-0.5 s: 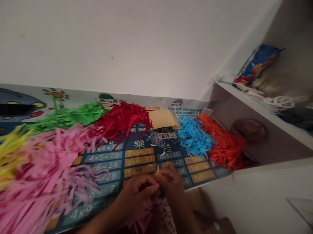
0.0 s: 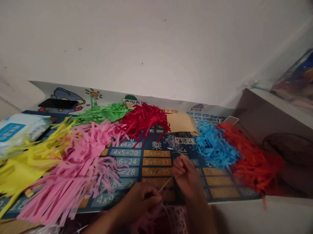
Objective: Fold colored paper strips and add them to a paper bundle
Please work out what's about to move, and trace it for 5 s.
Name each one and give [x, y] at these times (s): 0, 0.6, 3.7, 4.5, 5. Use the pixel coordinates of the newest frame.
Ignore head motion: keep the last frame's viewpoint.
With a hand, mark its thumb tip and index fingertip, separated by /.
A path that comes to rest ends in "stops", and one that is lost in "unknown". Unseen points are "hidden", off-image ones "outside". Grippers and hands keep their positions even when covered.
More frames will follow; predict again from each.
pink paper tassel: [149, 220] [149, 200] hidden hidden hidden
white string: [165, 185] [157, 175] hidden hidden hidden
left hand: [161, 198]/[160, 206] [155, 176]/[153, 176] [38, 177]/[34, 174] [30, 182]/[31, 184] [30, 182]/[33, 181]
right hand: [182, 156]/[183, 163] [160, 177]/[159, 181] [49, 172]/[45, 160] [54, 169]/[52, 165] [54, 169]/[52, 166]

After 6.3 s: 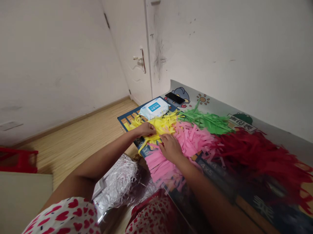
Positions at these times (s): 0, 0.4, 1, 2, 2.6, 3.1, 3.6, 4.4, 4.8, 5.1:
yellow fringed paper piece: [156, 129] [156, 128] [148, 114] [269, 200] [272, 229] outside outside [258, 232] [256, 230] outside
left hand: [157, 132]/[154, 134] [151, 130]/[151, 130] [142, 97]/[140, 95] [231, 192]/[249, 189] outside outside [253, 233]/outside [246, 211]/[237, 209] [243, 208]/[236, 207] [247, 213]/[249, 216]
right hand: [160, 143]/[159, 136] [156, 145]/[157, 138] [155, 146]/[155, 139] outside/[275, 182] outside outside outside outside outside outside

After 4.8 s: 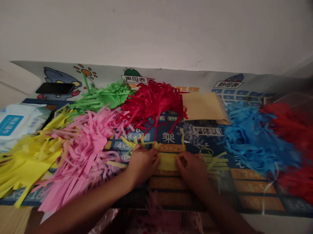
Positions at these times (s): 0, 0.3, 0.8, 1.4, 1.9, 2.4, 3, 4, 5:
left hand: [158, 155]/[155, 158] [159, 158]/[160, 158] [164, 169]/[164, 169] [155, 163]/[158, 163] [156, 152]/[150, 158] [154, 157]/[160, 157] [160, 159]/[160, 157] [154, 154]/[153, 156] [162, 159]/[162, 160]
right hand: [179, 157]/[179, 160] [188, 155]/[188, 155] [184, 164]/[180, 165] [180, 164]/[178, 165] [179, 154]/[184, 161] [184, 161]/[182, 161] [178, 162]/[175, 158] [181, 157]/[183, 160] [175, 157]/[175, 158]

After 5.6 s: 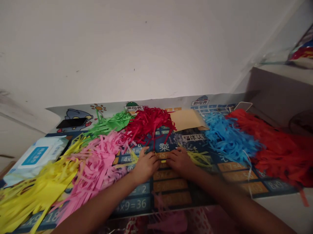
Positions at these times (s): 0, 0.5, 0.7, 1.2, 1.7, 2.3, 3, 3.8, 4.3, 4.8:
yellow fringed paper piece: [163, 161] [164, 162] [165, 162] [166, 155] [168, 200] [163, 201] [148, 185] [154, 180] [157, 181] [157, 183]
left hand: [160, 163]/[160, 164] [158, 162]/[157, 162] [158, 162]/[159, 162] [163, 157]/[163, 158] [150, 184]/[160, 183] [162, 176]/[166, 179] [142, 164]/[144, 168] [165, 151]/[168, 152] [167, 156]/[169, 155] [166, 159]/[168, 156]
right hand: [168, 162]/[168, 163] [173, 161]/[174, 162] [173, 160]/[173, 161] [169, 159]/[169, 161] [161, 186]/[160, 182] [165, 179]/[166, 174] [178, 157]/[176, 155] [170, 154]/[168, 153] [169, 156]/[171, 154] [170, 157]/[168, 155]

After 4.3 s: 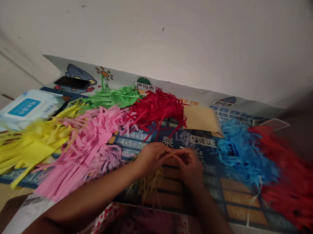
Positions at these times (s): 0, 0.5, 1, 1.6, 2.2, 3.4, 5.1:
yellow fringed paper piece: [153, 178] [151, 179] [151, 177] [154, 175] [156, 176] [155, 192] [150, 226]
white string: [253, 199] [253, 199] [253, 199] [253, 199] [253, 199] [255, 202] [205, 226]
left hand: [171, 154]/[173, 153] [168, 156]/[171, 154] [169, 156]/[171, 152] [169, 153]/[169, 153] [169, 155]/[171, 156] [177, 168]/[170, 164] [167, 201]/[162, 191]
right hand: [174, 155]/[175, 153] [173, 156]/[172, 153] [174, 154]/[173, 155] [175, 154]/[174, 152] [174, 155]/[171, 156] [277, 189]/[267, 187] [223, 230]/[216, 231]

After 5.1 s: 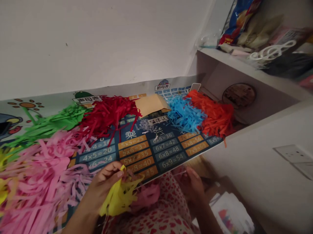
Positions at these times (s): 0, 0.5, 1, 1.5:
yellow fringed paper piece: [119, 196] [132, 200] [122, 189] [120, 193]
white string: [178, 175] [181, 156] [209, 150] [121, 167]
left hand: [127, 172]/[125, 170] [160, 194]/[161, 195] [153, 195]/[155, 196] [123, 166]/[127, 164]
right hand: [183, 168]/[183, 172] [200, 147]/[201, 142] [236, 119]/[238, 116] [135, 165]/[134, 164]

